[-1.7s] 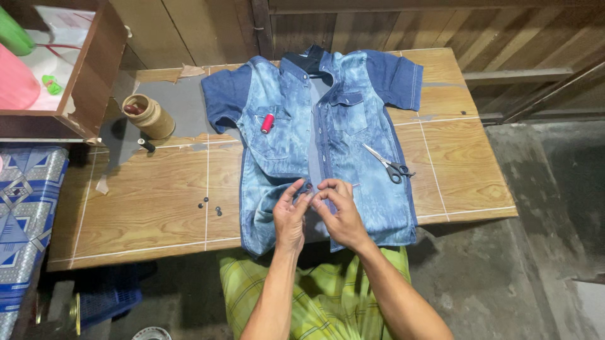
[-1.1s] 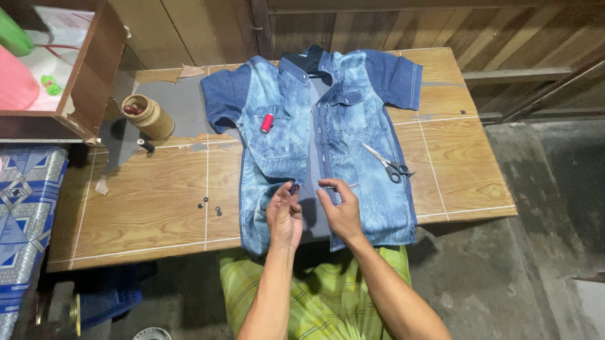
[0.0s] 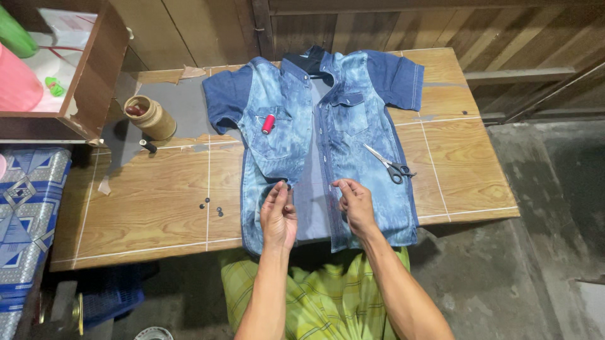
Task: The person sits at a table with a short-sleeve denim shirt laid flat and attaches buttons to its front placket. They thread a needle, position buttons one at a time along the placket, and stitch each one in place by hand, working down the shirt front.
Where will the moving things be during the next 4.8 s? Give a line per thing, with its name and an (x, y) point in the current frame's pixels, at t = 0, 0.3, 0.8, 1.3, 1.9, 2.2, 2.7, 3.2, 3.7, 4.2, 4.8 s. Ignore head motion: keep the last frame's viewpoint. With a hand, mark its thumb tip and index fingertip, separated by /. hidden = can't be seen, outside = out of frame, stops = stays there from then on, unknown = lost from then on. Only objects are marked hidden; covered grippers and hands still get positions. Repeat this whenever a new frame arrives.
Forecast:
small dark button: (288, 187) (290, 186) (293, 187) (296, 190) (305, 196) hidden hidden hidden (312, 182) (312, 182) (307, 185)
sewing needle with red thread: (332, 184) (343, 181) (356, 174) (360, 170) hidden hidden hidden hidden hidden hidden (312, 192)
left hand: (284, 190)/(281, 184) (286, 191)/(282, 183) (289, 188)/(286, 182) (294, 190)/(290, 185) (298, 197)/(293, 190) (303, 211)/(300, 212) (314, 207)/(309, 215) (291, 192)/(295, 187) (297, 190)/(290, 182) (306, 198)/(308, 191) (299, 192)/(302, 187)
right hand: (339, 180)/(332, 182) (353, 175)/(344, 177) (364, 167)/(360, 168) (367, 162)/(363, 165) (317, 175)/(311, 189) (311, 175)/(312, 178) (309, 168)/(309, 171) (315, 163)/(314, 166) (321, 163)/(319, 166) (317, 165)/(317, 167) (318, 193)/(313, 194)

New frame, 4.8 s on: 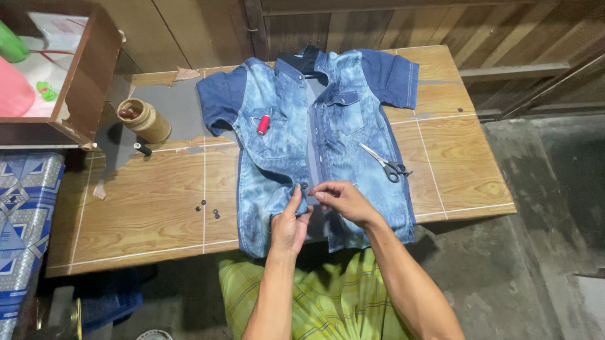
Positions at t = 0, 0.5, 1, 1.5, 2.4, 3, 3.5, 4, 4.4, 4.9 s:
small dark button: (303, 186) (301, 188) (287, 188) (295, 188) (304, 184) (303, 185) (302, 186) (302, 186) (305, 187) (307, 188)
sewing needle with red thread: (309, 193) (320, 189) (356, 184) (347, 184) (315, 190) stops
left hand: (296, 192)/(299, 187) (293, 195)/(294, 191) (282, 192)/(283, 190) (289, 191)/(290, 186) (296, 191)/(297, 182) (298, 192)/(300, 185) stops
right hand: (315, 193)/(310, 194) (325, 186)/(320, 188) (363, 182)/(363, 182) (347, 187)/(349, 181) (322, 194)/(321, 188) (320, 194)/(320, 189) (319, 195)/(317, 189) stops

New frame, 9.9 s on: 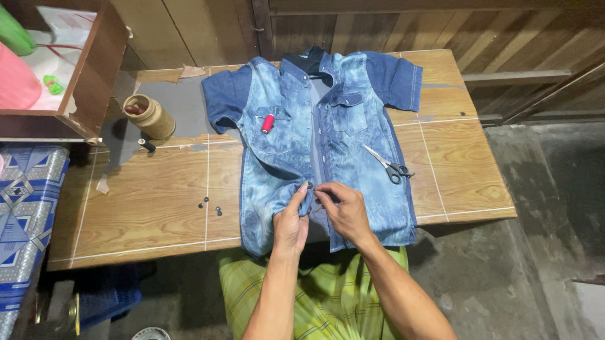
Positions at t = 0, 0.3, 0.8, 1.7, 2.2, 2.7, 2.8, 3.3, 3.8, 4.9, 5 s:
sewing needle with red thread: (313, 191) (313, 191) (313, 191) (314, 190) (317, 189) (315, 188) (316, 189) (338, 167) (337, 164) (332, 160) (332, 160)
right hand: (319, 193)/(318, 189) (318, 193)/(317, 189) (318, 193)/(316, 189) (318, 192)/(318, 188) (322, 190)/(323, 187) (323, 182)/(320, 186) (323, 184)/(320, 189) (346, 164)/(341, 170) (343, 161)/(340, 166) (339, 157)/(336, 161) (339, 160)/(336, 163)

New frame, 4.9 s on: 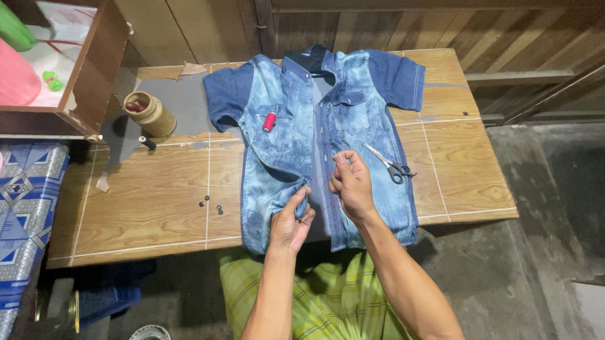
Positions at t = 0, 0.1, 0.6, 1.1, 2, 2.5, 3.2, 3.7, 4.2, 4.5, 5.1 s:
sewing needle with red thread: (334, 159) (334, 159) (317, 183) (314, 191) (312, 191) (312, 187) (311, 183) (313, 178) (358, 153) (364, 158) (376, 169)
right hand: (341, 156)/(338, 160) (341, 159)/(338, 162) (326, 187)/(322, 184) (319, 194)/(318, 192) (315, 193)/(316, 191) (318, 193)/(316, 185) (315, 192)/(319, 175) (316, 179)/(317, 177) (358, 161)/(359, 155) (320, 213)/(319, 198) (384, 168)/(373, 175)

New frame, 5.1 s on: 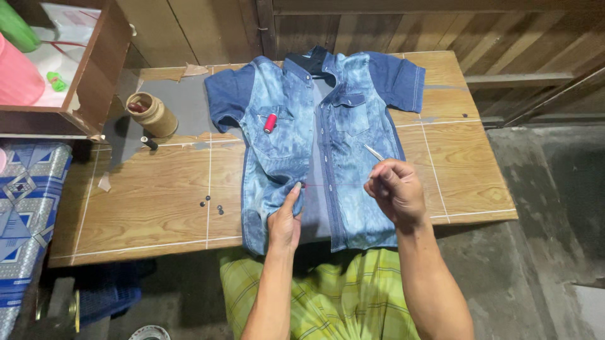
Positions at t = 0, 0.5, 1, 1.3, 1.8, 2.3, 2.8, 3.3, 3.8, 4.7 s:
sewing needle with red thread: (376, 170) (393, 156) (382, 165) (376, 170) (367, 179) (461, 159) (496, 160) (392, 170) (365, 180) (314, 188)
right hand: (383, 169)/(373, 176) (395, 160)/(399, 153) (316, 201)/(316, 175) (303, 222)/(298, 204) (371, 179)/(356, 180) (464, 162)/(448, 148) (499, 162)/(481, 144) (396, 173)/(395, 178) (365, 188)/(359, 170) (317, 192)/(318, 189)

